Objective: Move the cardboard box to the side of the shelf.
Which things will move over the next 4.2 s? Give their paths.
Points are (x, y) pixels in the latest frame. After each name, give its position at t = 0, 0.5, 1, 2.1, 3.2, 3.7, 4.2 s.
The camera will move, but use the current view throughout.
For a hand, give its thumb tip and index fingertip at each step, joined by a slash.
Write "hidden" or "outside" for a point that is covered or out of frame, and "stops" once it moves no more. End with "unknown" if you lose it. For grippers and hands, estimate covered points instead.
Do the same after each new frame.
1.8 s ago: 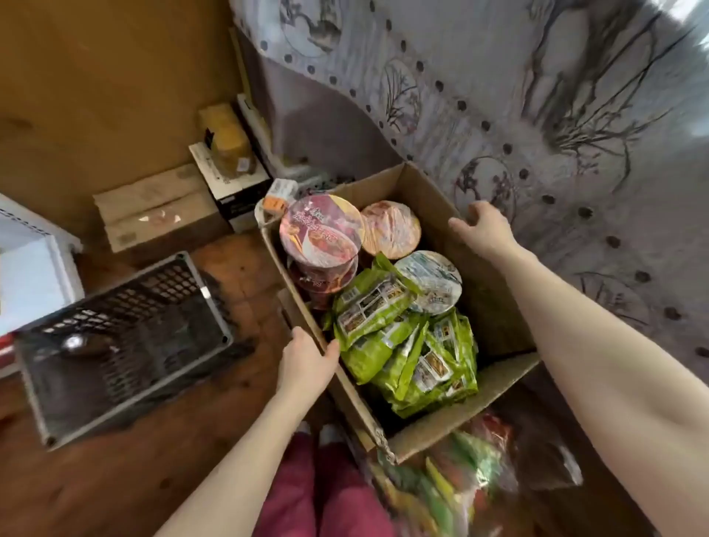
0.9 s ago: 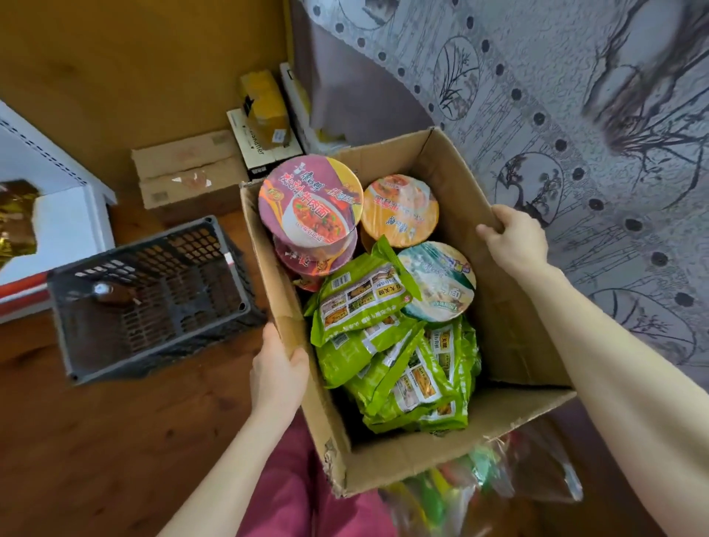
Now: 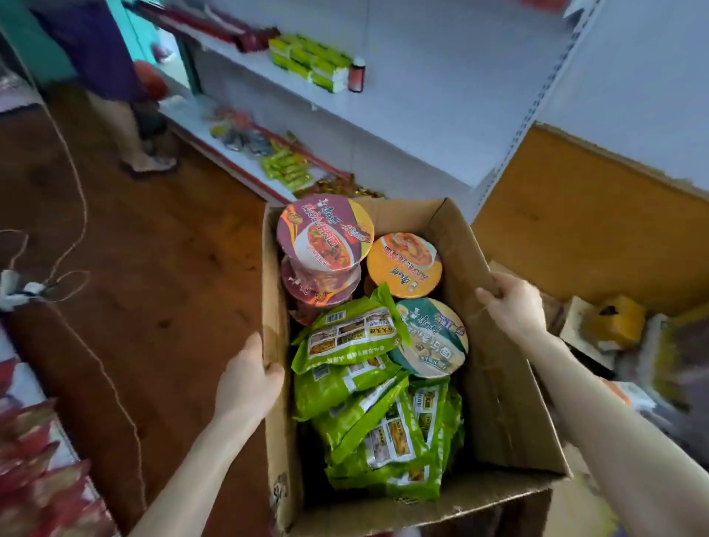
open cardboard box of noodles: (397, 360) (164, 255) (19, 158) outside outside outside outside
left hand: (273, 360)/(257, 334) (10, 299)/(1, 288) outside outside outside outside outside
right hand: (480, 289)/(480, 281) (219, 176)/(226, 176) (44, 88)/(48, 92) outside outside outside outside

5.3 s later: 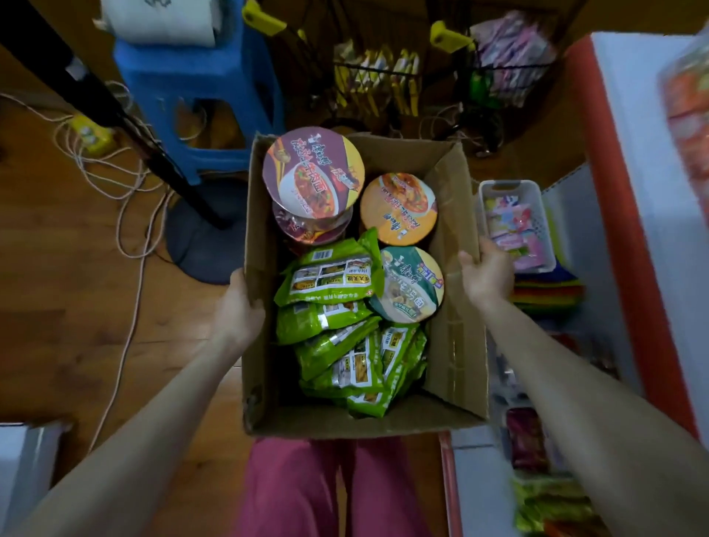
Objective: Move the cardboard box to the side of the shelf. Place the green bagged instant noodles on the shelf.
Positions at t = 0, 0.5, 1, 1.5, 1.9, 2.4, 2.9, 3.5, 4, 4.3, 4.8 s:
open cardboard box of noodles: (363, 288) (366, 268) (371, 262) stops
green instant noodle packet: (330, 275) (330, 275) (330, 275) (330, 275) (330, 275) (330, 275) (330, 275) (358, 259) (360, 258) (360, 256) (365, 248)
green instant noodle packet: (321, 318) (321, 318) (321, 318) (321, 318) (321, 318) (321, 318) (321, 318) (350, 286) (349, 287) stops
left hand: (254, 301)/(249, 276) (298, 278)/(291, 260) (309, 272)/(302, 253) (312, 275)/(304, 258) (315, 274)/(305, 256) (317, 283)/(307, 272) (325, 286)/(327, 267) (336, 271)/(341, 260) (340, 270)/(343, 254) (335, 267)/(343, 250) (329, 254)/(339, 240)
right hand: (465, 250)/(467, 244) (428, 248)/(430, 242) (430, 248)/(430, 242) (434, 247)/(436, 240) (436, 248)/(440, 244) (433, 250)/(440, 247) (399, 260)/(400, 255) (368, 296)/(367, 288) (366, 296)/(359, 283) (369, 303)/(362, 295) (373, 302)/(364, 291)

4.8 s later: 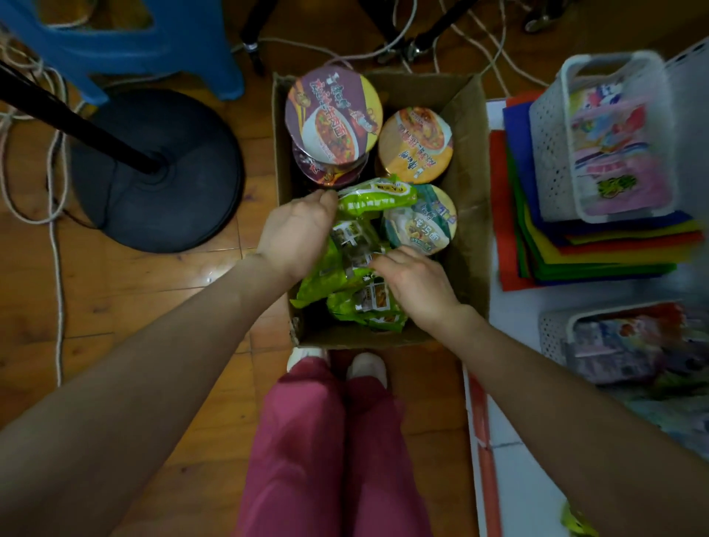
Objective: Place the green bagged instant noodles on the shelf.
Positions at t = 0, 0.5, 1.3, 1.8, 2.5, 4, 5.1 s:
green instant noodle packet: (338, 264) (457, 333) hidden hidden hidden hidden hidden
right hand: (388, 286)/(373, 271) (601, 333)/(575, 293) unknown

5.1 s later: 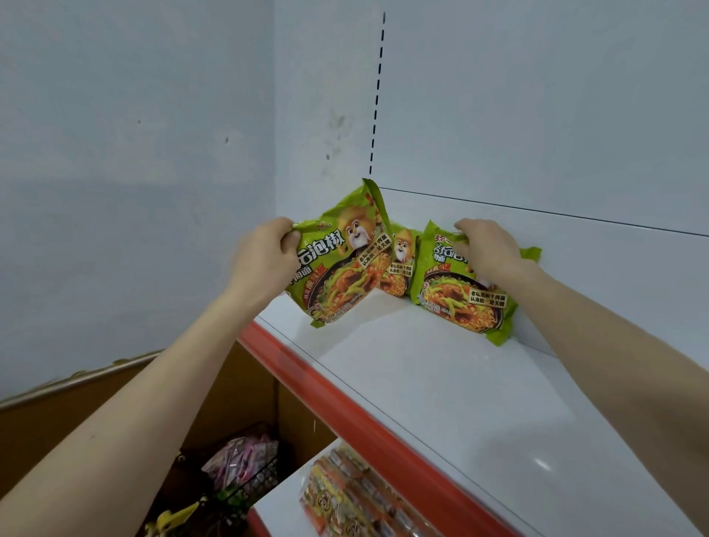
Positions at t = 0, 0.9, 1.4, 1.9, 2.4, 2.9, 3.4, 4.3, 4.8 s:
green instant noodle packet: (338, 255) (564, 301) (598, 320) (584, 315) (587, 319) (595, 312) stops
left hand: (290, 227)/(291, 243) (470, 348)/(427, 302) (473, 404)/(432, 370) (472, 404)/(430, 372) (471, 381)/(439, 363) outside outside outside outside
right hand: (458, 237)/(459, 225) (615, 283)/(624, 281) (646, 319)/(648, 320) (625, 316)/(637, 323) (631, 324)/(626, 332) (285, 395)/(288, 370) outside outside outside

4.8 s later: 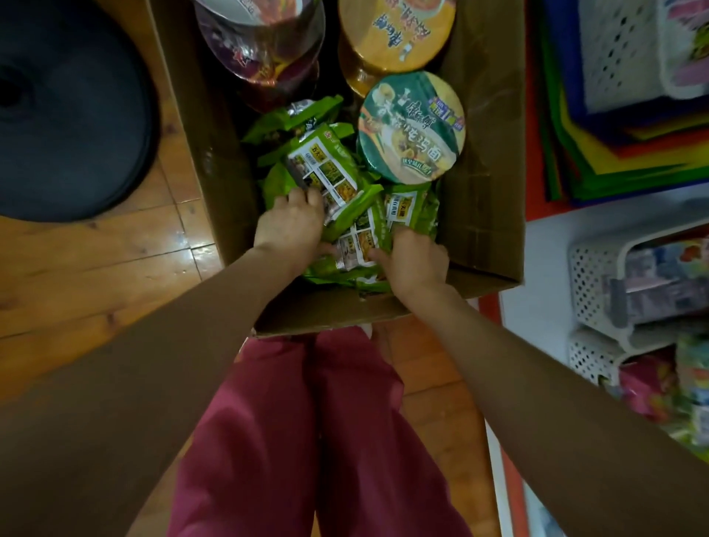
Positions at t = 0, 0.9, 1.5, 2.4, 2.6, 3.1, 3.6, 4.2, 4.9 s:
green instant noodle packet: (325, 177) (329, 85) hidden hidden hidden hidden hidden hidden hidden
left hand: (337, 248)/(309, 187) (303, 172)/(270, 146) unknown
right hand: (368, 243)/(391, 246) (401, 211)/(400, 214) unknown

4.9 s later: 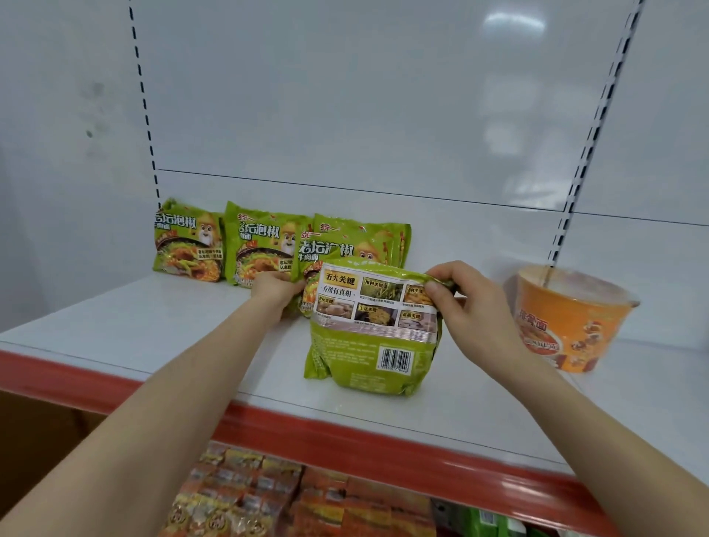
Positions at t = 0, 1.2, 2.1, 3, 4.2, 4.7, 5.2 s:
green instant noodle packet: (343, 249) (346, 303) (346, 303) (346, 303) (346, 303) hidden hidden
green instant noodle packet: (373, 326) (332, 258) (224, 237) (254, 257) (246, 265) hidden hidden
left hand: (305, 285)/(296, 283) (294, 282)/(310, 254) (206, 253)/(178, 238) (227, 343)/(207, 370) (64, 462)/(53, 489) outside outside
right hand: (427, 280)/(418, 280) (355, 219)/(341, 242) (288, 252)/(302, 227) (280, 242)/(288, 230) outside outside outside

